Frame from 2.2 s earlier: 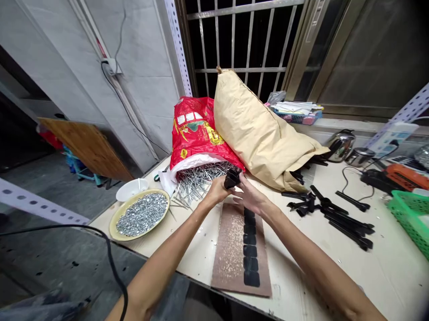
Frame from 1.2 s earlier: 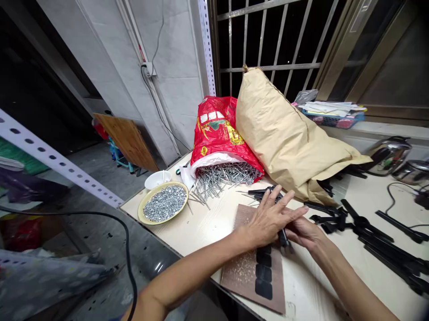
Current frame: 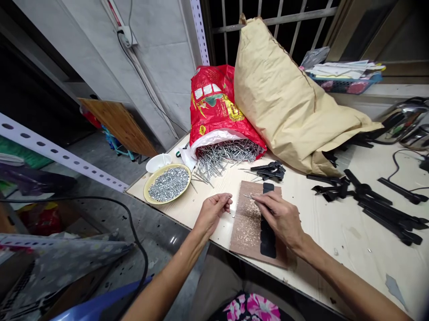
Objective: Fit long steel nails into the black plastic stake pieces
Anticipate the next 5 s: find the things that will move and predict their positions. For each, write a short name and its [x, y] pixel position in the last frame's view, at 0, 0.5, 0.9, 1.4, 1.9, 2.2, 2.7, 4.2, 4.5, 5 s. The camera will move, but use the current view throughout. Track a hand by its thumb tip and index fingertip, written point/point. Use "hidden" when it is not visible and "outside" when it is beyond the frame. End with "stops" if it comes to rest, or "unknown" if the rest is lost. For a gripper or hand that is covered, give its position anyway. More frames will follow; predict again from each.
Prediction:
black plastic stake with steel nail: [267, 206] [273, 205] [281, 207] [282, 208] [287, 204] [286, 209] [288, 208] [311, 220] [302, 224] [305, 226]
left hand: [231, 198]/[233, 199] [245, 194]/[246, 195] [251, 194]/[251, 194] [254, 194]/[254, 196] [258, 193]/[256, 196] [260, 192]/[257, 196] [259, 192]/[258, 197] [269, 207]/[268, 208] stops
right hand: [261, 205]/[252, 198] [261, 203]/[254, 199] [266, 201]/[265, 202] [267, 202]/[264, 202] [270, 200]/[268, 201] [270, 200]/[268, 200] [271, 200]/[270, 201] [289, 207]/[285, 204] [281, 214]/[277, 211] [283, 214]/[279, 212]

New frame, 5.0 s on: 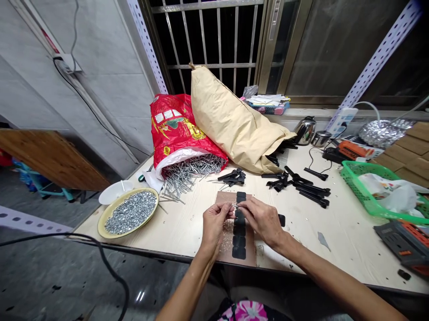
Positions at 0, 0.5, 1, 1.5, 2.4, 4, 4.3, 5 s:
black plastic stake with steel nail: [258, 213] [257, 214] [255, 215] [255, 216] [258, 214] [264, 202] [264, 212] [271, 230]
left hand: [232, 204]/[232, 206] [232, 204]/[232, 205] [231, 204]/[231, 207] [231, 206]/[232, 210] [231, 204]/[234, 208] [227, 203]/[228, 195] stops
right hand: [243, 209]/[240, 209] [241, 208]/[240, 209] [239, 210]/[238, 211] [239, 209]/[239, 213] [244, 209]/[243, 210] [250, 204]/[248, 210] [250, 213]/[249, 217] [258, 229]/[257, 232]

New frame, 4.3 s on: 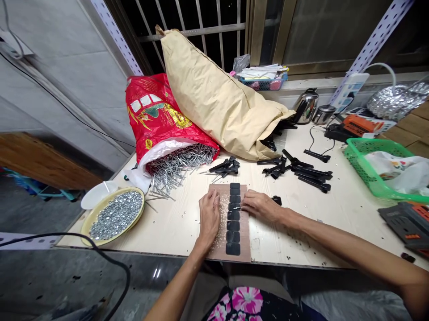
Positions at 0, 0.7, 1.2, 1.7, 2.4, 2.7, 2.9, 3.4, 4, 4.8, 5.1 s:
black plastic stake with steel nail: [259, 203] [267, 221] [296, 225] stops
black plastic stake with steel nail: hidden hidden hidden [223, 170] [252, 178] [253, 180] [251, 181] [252, 183] [255, 188] stops
left hand: [217, 199]/[218, 190] [217, 198]/[218, 191] [213, 196]/[214, 189] [177, 213]/[181, 208] [220, 182]/[222, 184] [220, 179]/[222, 182] [222, 173]/[223, 177] [226, 175]/[226, 175] [232, 176]/[230, 176] [230, 178]/[230, 177] [231, 182]/[231, 182]
right hand: [242, 209]/[242, 212] [252, 226]/[251, 227] [239, 178]/[238, 180] [218, 174]/[214, 171] [244, 177]/[242, 177] [246, 177]/[241, 177] [244, 179]/[238, 178] [242, 180]/[237, 179] [244, 183]/[241, 182] [240, 183]/[239, 184] [240, 185]/[240, 186]

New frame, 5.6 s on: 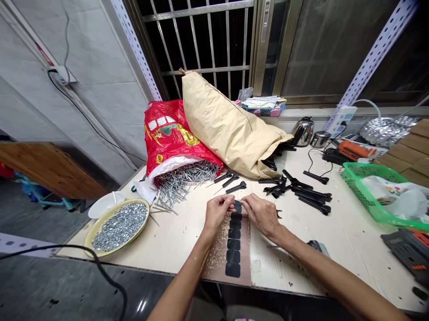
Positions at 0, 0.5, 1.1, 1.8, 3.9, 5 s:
black plastic stake with steel nail: [256, 208] [255, 208] [254, 209] [254, 210] [258, 215] [253, 224]
right hand: [243, 203]/[243, 203] [241, 206]/[241, 206] [240, 204]/[241, 206] [240, 205]/[239, 207] [244, 215]/[246, 218] [243, 223]/[242, 224]

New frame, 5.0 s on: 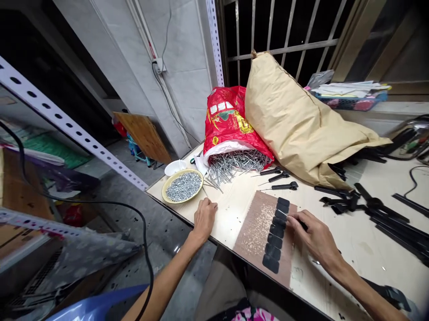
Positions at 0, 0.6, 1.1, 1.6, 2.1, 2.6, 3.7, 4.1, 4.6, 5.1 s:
black plastic stake with steel nail: [304, 226] [286, 221] [289, 218] [298, 219] [299, 219] [298, 217] [298, 218] [298, 218] [298, 219] [294, 222]
left hand: [217, 206]/[219, 208] [238, 202]/[238, 206] [263, 199]/[261, 200] [269, 202]/[266, 203] [269, 204]/[265, 210] [268, 205]/[265, 206] [268, 204]/[265, 207] stops
right hand: [292, 220]/[288, 221] [274, 215]/[268, 212] [274, 209]/[268, 206] [280, 210]/[278, 212] [280, 213]/[276, 212] [278, 212]/[277, 213] [280, 210]/[278, 210] [279, 211]/[279, 215] [277, 214]/[277, 216] [275, 211]/[278, 217]

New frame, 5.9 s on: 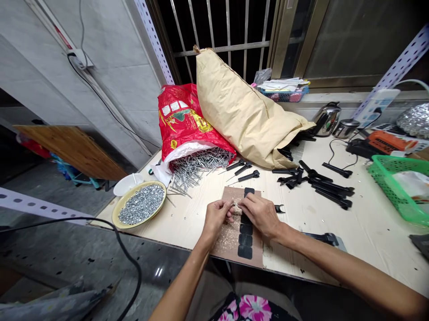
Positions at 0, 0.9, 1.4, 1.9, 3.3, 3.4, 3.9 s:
black plastic stake with steel nail: [258, 207] [257, 208] [258, 212] [271, 203] [281, 217] [303, 224] [301, 229]
left hand: [233, 200]/[233, 209] [233, 201]/[233, 211] [235, 204]/[233, 213] [231, 202]/[233, 201] [202, 203]/[206, 198] [186, 208]/[190, 202] [195, 216]/[200, 214]
right hand: [242, 205]/[242, 207] [241, 207]/[242, 209] [240, 209]/[241, 211] [254, 197]/[253, 199] [266, 218]/[265, 221] [280, 223]/[279, 227] [247, 180]/[246, 181]

